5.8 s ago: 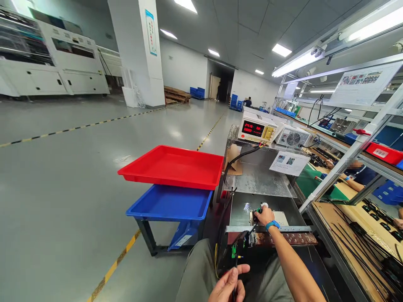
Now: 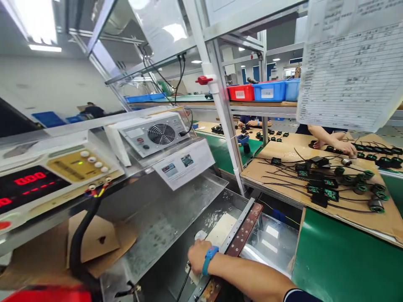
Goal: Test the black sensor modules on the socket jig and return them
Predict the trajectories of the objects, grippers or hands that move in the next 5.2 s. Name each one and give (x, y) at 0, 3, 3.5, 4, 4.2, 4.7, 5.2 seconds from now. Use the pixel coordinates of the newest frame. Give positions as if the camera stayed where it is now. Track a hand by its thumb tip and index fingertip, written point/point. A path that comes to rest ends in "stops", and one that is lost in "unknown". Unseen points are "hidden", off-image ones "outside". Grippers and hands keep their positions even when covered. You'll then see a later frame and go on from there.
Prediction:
black sensor module with cable and box: hidden hidden (178, 266) (193, 261) (177, 283) (171, 294) outside

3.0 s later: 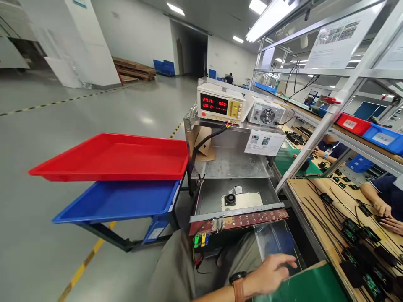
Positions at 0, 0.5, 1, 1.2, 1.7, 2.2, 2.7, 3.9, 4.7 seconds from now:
black sensor module with cable and box: hidden (233, 190) (228, 198) (225, 198) (222, 199) (224, 196) (225, 194) (226, 197) (228, 198)
left hand: (291, 269)/(299, 264) (215, 243)/(232, 253) unknown

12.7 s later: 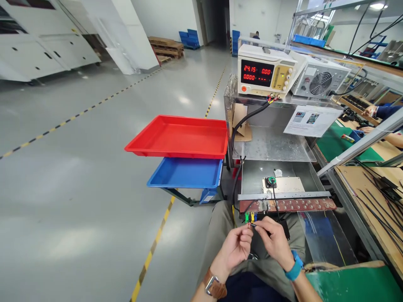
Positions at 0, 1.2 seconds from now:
left hand: (249, 226)/(248, 230) (241, 221)/(248, 216)

